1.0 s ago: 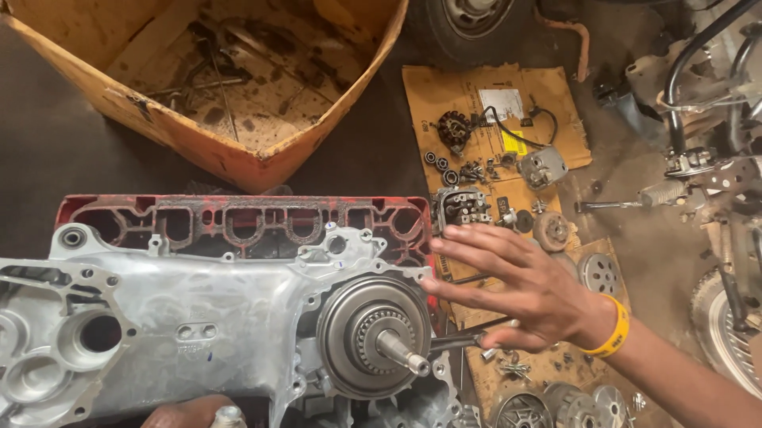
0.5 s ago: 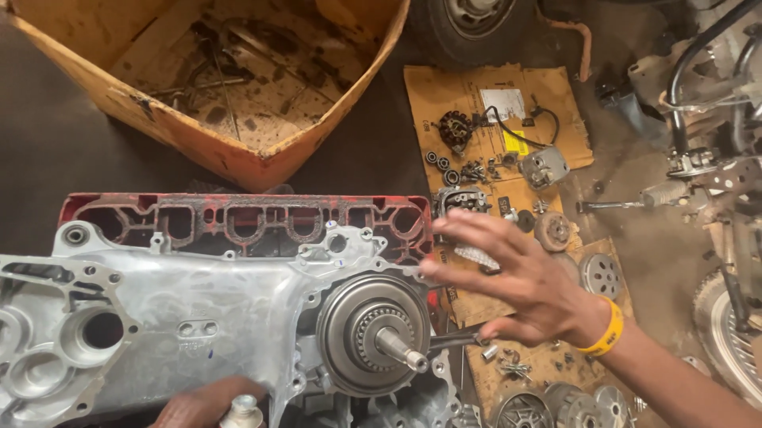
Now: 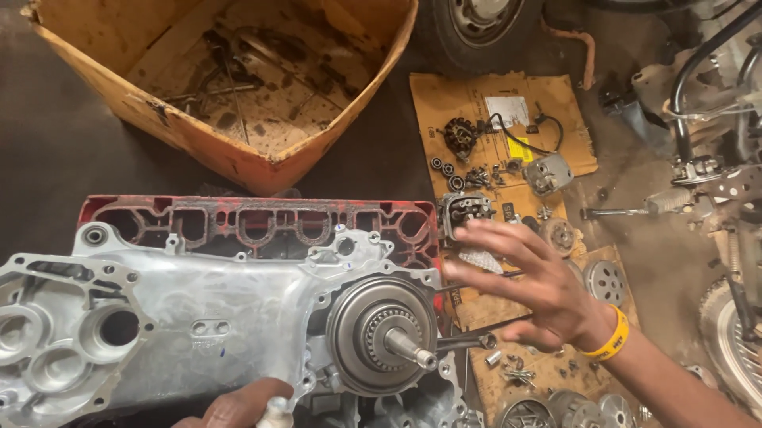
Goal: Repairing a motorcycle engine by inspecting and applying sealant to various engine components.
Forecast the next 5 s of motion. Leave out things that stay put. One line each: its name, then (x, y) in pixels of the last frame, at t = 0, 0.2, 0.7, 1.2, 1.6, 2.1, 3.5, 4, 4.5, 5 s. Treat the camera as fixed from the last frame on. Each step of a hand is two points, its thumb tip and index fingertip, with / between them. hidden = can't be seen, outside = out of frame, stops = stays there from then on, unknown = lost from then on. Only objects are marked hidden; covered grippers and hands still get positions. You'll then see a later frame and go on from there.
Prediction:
red and white sealant tube: (276, 417) (284, 416) outside outside outside outside outside outside outside outside
left hand: (273, 408)/(287, 389) (290, 401)/(293, 386) outside/(333, 414) outside outside outside/(313, 427) outside/(313, 418) outside outside outside
right hand: (505, 348)/(447, 277) (497, 358)/(437, 289) (526, 420)/(480, 361) outside outside/(471, 427) (457, 339)/(425, 278) (470, 367)/(430, 281) outside/(480, 364) outside outside

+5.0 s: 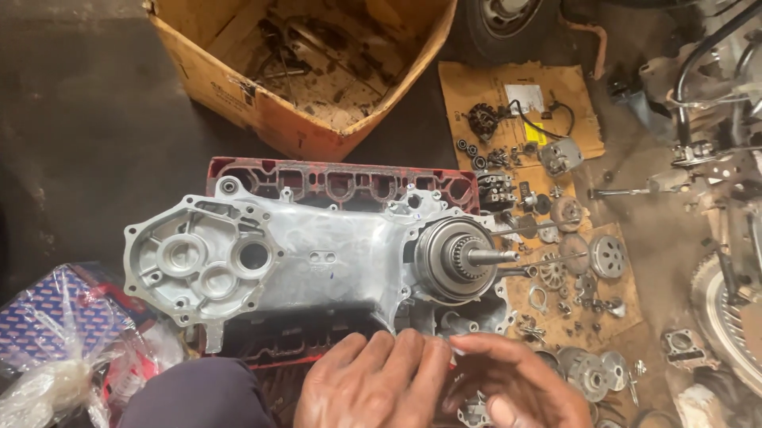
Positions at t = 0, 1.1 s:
red and white sealant tube: (452, 360) (374, 306)
left hand: (426, 364)/(420, 344) (341, 325)/(349, 275)
right hand: (488, 398)/(464, 341) (404, 326)/(413, 263)

